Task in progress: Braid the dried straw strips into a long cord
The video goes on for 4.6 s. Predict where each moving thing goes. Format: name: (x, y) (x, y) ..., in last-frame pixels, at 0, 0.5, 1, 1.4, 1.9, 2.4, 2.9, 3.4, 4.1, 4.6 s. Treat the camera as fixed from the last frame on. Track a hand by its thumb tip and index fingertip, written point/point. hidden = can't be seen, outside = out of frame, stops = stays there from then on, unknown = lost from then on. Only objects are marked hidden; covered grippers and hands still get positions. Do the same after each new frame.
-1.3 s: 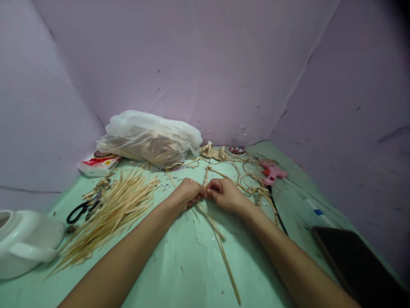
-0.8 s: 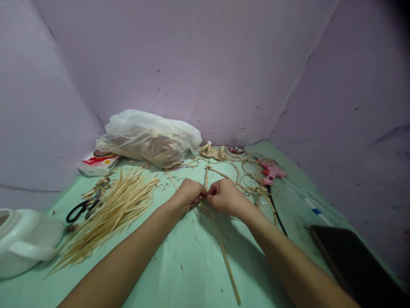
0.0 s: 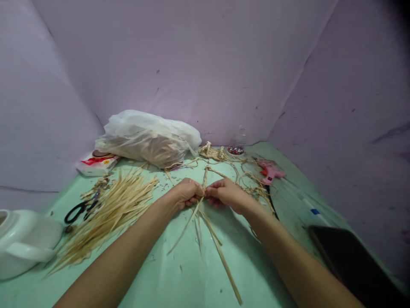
left hand: (203, 197)/(203, 195) (201, 199)/(200, 200) (221, 217)/(216, 221) (201, 186)/(203, 190) (203, 197)/(202, 199) (202, 196)/(199, 196) (201, 199)/(199, 198) (201, 197)/(201, 197) (200, 201)/(199, 200) unknown
right hand: (206, 192)/(207, 196) (207, 196)/(208, 197) (208, 193)/(212, 194) (207, 193)/(209, 195) (206, 195)/(205, 197) (208, 198)/(208, 201) (206, 205)/(206, 206) (205, 195)/(204, 197) (206, 197)/(206, 198) (207, 197)/(209, 196)

